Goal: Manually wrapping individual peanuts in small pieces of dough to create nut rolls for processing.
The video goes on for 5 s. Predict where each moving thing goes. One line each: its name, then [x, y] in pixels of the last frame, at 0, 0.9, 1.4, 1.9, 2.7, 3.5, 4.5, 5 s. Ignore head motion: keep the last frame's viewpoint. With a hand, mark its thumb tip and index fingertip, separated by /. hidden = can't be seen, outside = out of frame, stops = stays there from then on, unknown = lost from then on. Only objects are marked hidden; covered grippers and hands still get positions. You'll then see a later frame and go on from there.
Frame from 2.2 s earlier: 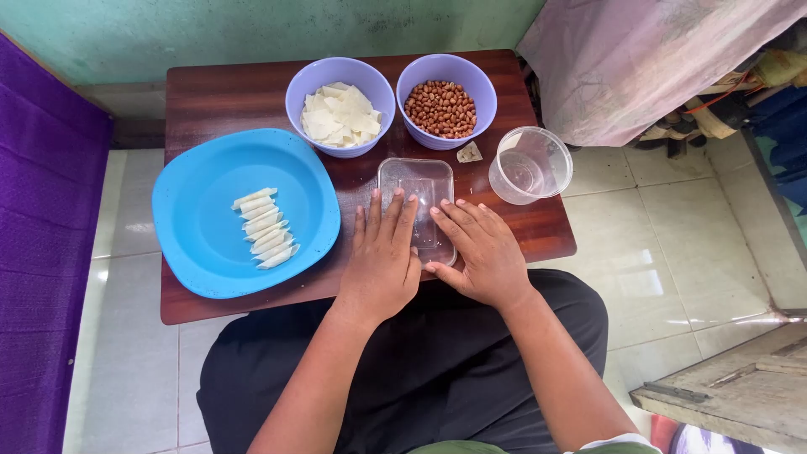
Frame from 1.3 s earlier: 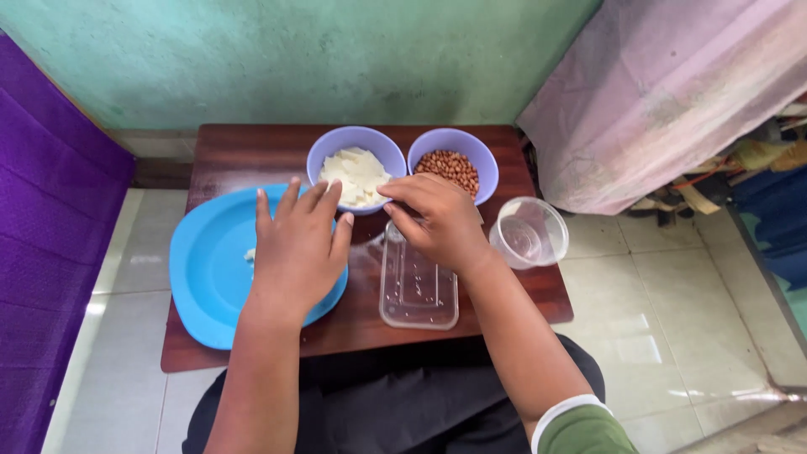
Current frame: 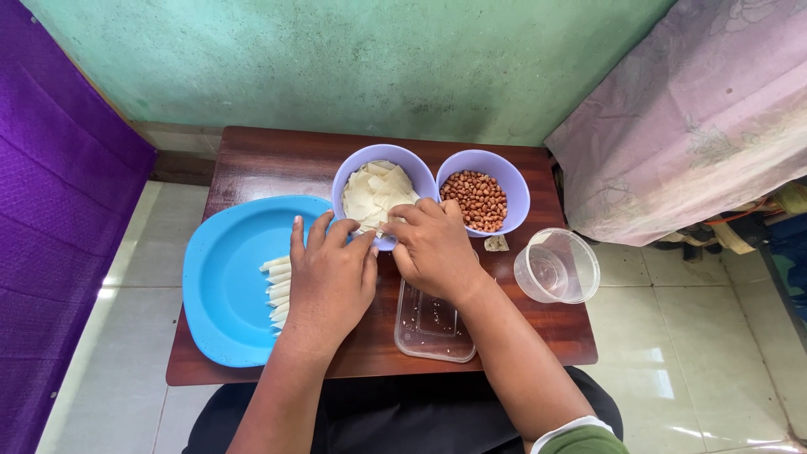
small square dough wrapper: [382, 224] [377, 217] [384, 204] [387, 202] [391, 212] [384, 247] [388, 261] [392, 259]
left hand: [371, 252]/[372, 238] [380, 259]/[376, 233] [381, 261]/[377, 224] [380, 261]/[376, 224] [385, 255]/[368, 199] [378, 249]/[377, 218] stops
right hand: [403, 243]/[387, 234] [399, 231]/[385, 221] [393, 219]/[390, 212] [400, 215]/[394, 205] [403, 214]/[400, 208] [392, 241]/[398, 205] [388, 246]/[389, 207] [389, 242]/[390, 211]

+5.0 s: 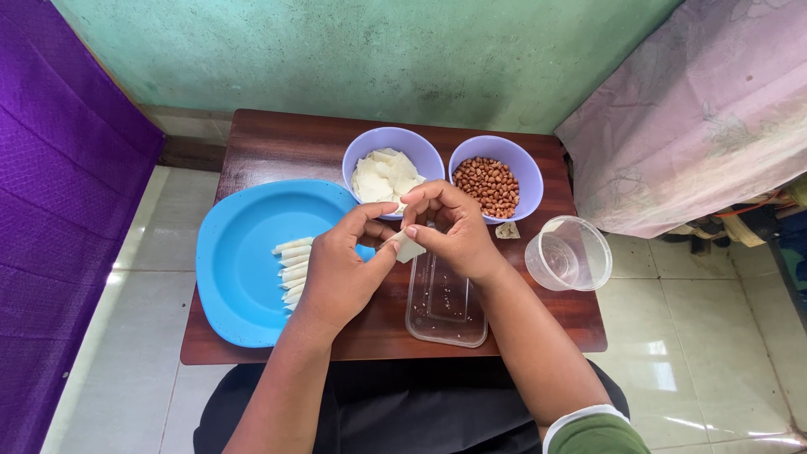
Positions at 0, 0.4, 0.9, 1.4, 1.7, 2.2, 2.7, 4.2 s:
small square dough wrapper: [406, 246] [391, 238] [387, 235] [387, 234] [388, 236] [389, 239] [388, 240] [383, 238]
left hand: [391, 245]/[398, 207] [382, 238]/[387, 202] [379, 234]/[383, 200] [379, 233]/[381, 201] [380, 234]/[384, 201] [392, 241]/[389, 202] [390, 239]/[389, 204] [387, 237]/[386, 202]
right hand: [403, 229]/[404, 198] [406, 227]/[406, 201] [408, 232]/[410, 190] [408, 236]/[410, 189] [408, 232]/[411, 188] [409, 229]/[412, 187] [406, 231]/[410, 188] [406, 232]/[417, 168]

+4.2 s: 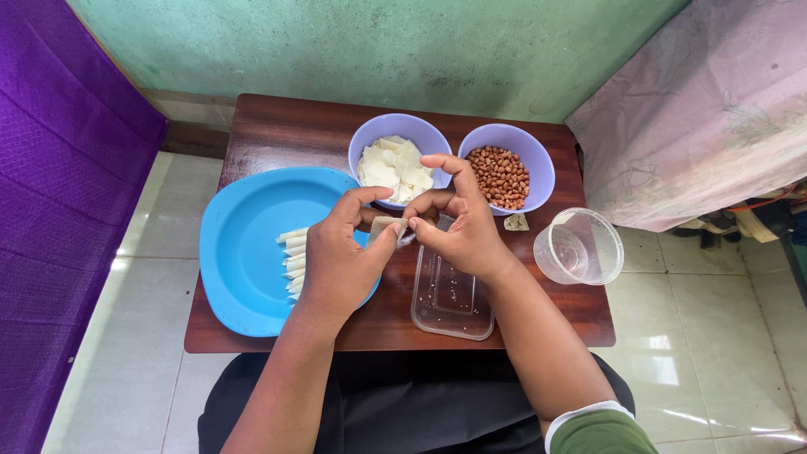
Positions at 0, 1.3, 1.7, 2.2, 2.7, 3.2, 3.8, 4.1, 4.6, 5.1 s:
small square dough wrapper: [388, 230] [390, 230] [391, 231] [392, 231] [390, 232] [385, 233] [411, 251] [455, 279] [464, 272] [454, 266]
left hand: [393, 228]/[392, 193] [394, 229]/[396, 195] [394, 232]/[397, 198] [395, 232]/[398, 198] [392, 233]/[397, 202] [391, 232]/[399, 203] [417, 248]/[422, 224] [461, 274]/[467, 253] [464, 264]/[471, 245] [459, 265]/[470, 250]
right hand: [412, 223]/[425, 158] [413, 224]/[421, 168] [414, 227]/[418, 170] [417, 225]/[418, 172] [422, 225]/[416, 177] [406, 237]/[404, 186] [423, 238]/[412, 198] [469, 263]/[469, 228] [486, 266]/[500, 227] [481, 272]/[502, 232]

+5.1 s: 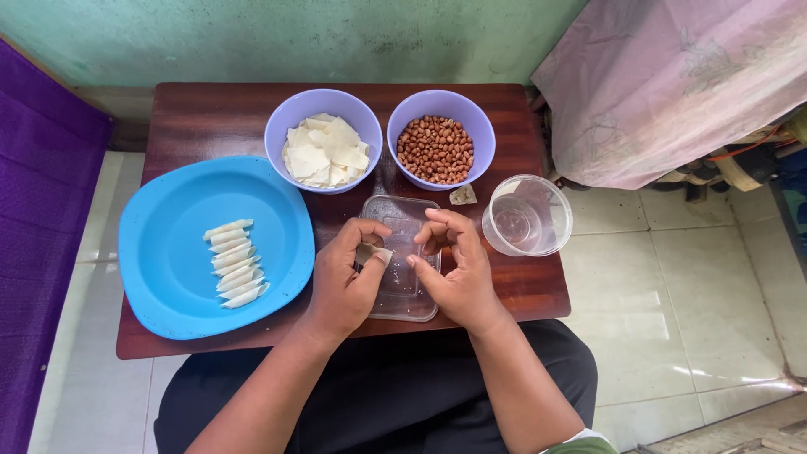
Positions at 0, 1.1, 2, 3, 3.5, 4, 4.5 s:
small square dough wrapper: [375, 255] [403, 258] [396, 248] stops
left hand: [381, 253]/[390, 236] [394, 256]/[389, 230] [382, 244]/[376, 227] [388, 248]/[380, 227] [400, 256]/[388, 225] stops
right hand: [410, 257]/[425, 213] [423, 246]/[446, 204] [418, 256]/[436, 208] [416, 255]/[437, 202] [415, 257]/[436, 203] stops

